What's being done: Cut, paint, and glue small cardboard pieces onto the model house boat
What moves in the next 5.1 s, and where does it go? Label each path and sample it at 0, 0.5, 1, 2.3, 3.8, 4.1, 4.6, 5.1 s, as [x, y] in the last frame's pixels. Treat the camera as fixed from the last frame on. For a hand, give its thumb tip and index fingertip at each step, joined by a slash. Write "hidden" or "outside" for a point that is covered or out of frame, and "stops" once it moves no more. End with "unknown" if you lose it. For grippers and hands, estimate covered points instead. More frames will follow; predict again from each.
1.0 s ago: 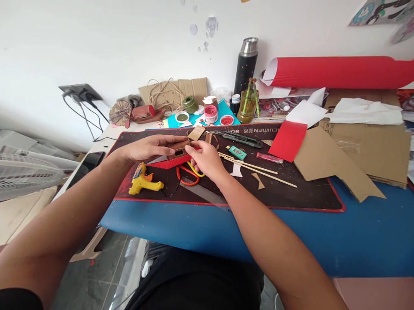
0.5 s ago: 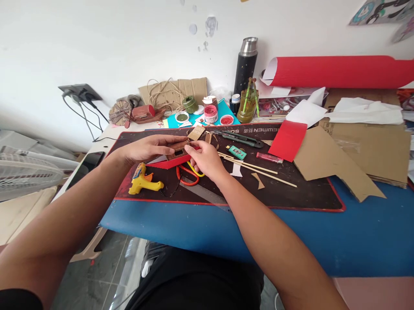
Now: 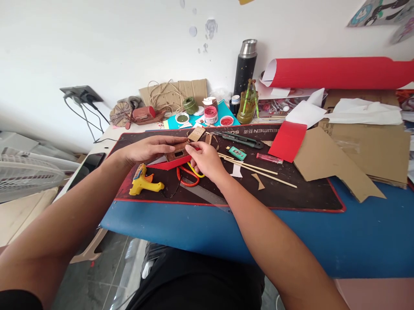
red model boat with brown cabin: [175, 158] [175, 158] [176, 157] [176, 157] [176, 157] [177, 147] [182, 134] [190, 133]
left hand: [177, 149]/[188, 139] [176, 152]/[189, 139] [176, 152]/[188, 139] [177, 152]/[188, 139] [170, 163]/[185, 139] [169, 156]/[185, 130] [175, 146]/[184, 121] [179, 146]/[192, 122]

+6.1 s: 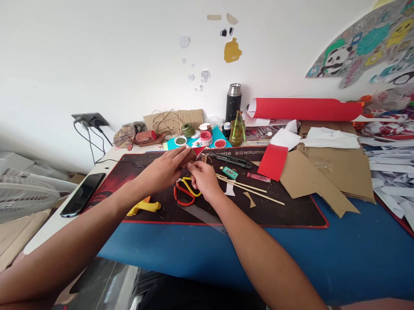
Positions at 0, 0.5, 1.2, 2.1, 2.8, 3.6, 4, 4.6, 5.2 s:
red model boat with brown cabin: [191, 157] [190, 157] [189, 157] [169, 157] [168, 154] stops
left hand: [179, 169]/[192, 148] [180, 169]/[191, 148] [180, 170]/[189, 149] [170, 161]/[173, 141] [164, 160]/[170, 140] [138, 146]/[138, 141] [147, 158]/[147, 160] [156, 156]/[162, 156] [155, 158]/[160, 158]
right hand: [185, 162]/[189, 171] [184, 162]/[189, 170] [183, 161]/[188, 171] [188, 158]/[187, 168] [188, 160]/[187, 169] [186, 161]/[186, 171] [186, 159]/[192, 175] [178, 165]/[186, 181] [182, 167]/[187, 182]

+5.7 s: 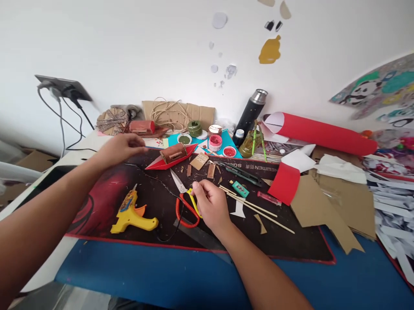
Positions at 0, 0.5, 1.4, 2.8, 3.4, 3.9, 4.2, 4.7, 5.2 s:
yellow hot glue gun: [130, 218] [130, 218] [130, 217] [222, 165] [221, 170] [219, 173] stops
tiny pale stick piece: hidden [178, 165] [110, 168] [174, 151] [185, 162] stops
left hand: [149, 151]/[144, 150] [182, 169]/[178, 160] [109, 170]/[106, 164] [178, 152]/[172, 147] [189, 164]/[181, 162] stops
right hand: [194, 182]/[192, 197] [199, 177]/[198, 192] [131, 244]/[151, 212] [215, 171]/[206, 171] [217, 174]/[202, 184] [215, 176]/[204, 191] stops

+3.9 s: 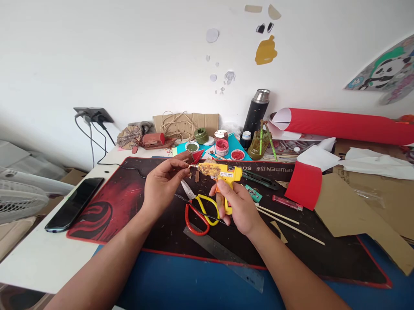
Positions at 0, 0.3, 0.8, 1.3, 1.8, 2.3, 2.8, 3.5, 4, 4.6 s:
tiny pale stick piece: [191, 167] [191, 167] [191, 167] [190, 167] [190, 167] [190, 168] [181, 161] [183, 164] stops
left hand: [191, 168]/[188, 168] [189, 169]/[188, 168] [191, 170]/[188, 169] [191, 169]/[187, 168] [189, 169]/[187, 169] [190, 169]/[186, 167] [184, 164]/[180, 163] stops

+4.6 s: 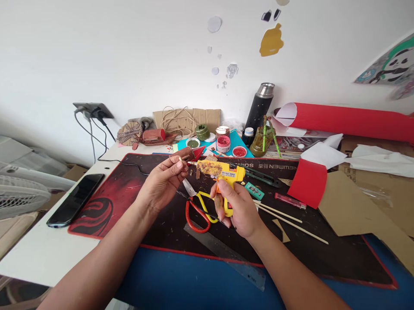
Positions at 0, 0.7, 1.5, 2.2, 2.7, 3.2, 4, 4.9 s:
left hand: [186, 164]/[182, 162] [186, 162]/[174, 162] [186, 161]/[180, 162] [189, 164]/[184, 166] [185, 160]/[186, 153] [183, 159]/[182, 159] [185, 160]/[183, 161] [186, 160]/[182, 164]

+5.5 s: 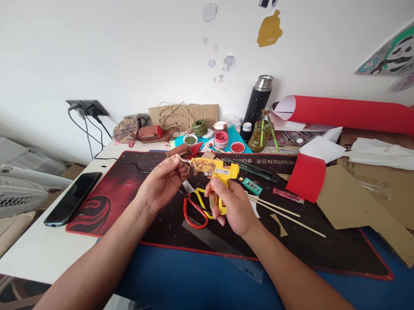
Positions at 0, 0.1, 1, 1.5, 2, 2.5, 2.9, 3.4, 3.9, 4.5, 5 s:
yellow hot glue gun: [219, 171] [219, 171] [218, 172] [219, 171] [219, 172] [219, 172] [219, 170] [178, 198] [148, 217] stops
tiny pale stick piece: [182, 159] [182, 159] [181, 159] [181, 159] [181, 159] [181, 159] [171, 154] [149, 157] [141, 160] [168, 171] [182, 173]
left hand: [182, 156]/[177, 161] [182, 156]/[177, 162] [181, 156]/[177, 159] [181, 156]/[178, 162] [181, 156]/[178, 162] [182, 155]/[176, 165] [173, 151]/[166, 159] [150, 161]/[144, 160] [143, 163]/[140, 164] [169, 174]/[166, 175] [181, 174]/[178, 175]
right hand: [211, 174]/[206, 194] [211, 174]/[206, 195] [210, 176]/[206, 196] [210, 175]/[207, 196] [209, 175]/[207, 196] [209, 174]/[207, 195] [212, 173]/[206, 192] [174, 207]/[183, 207] [152, 223]/[165, 204] [179, 174]/[181, 177] [183, 175]/[184, 178]

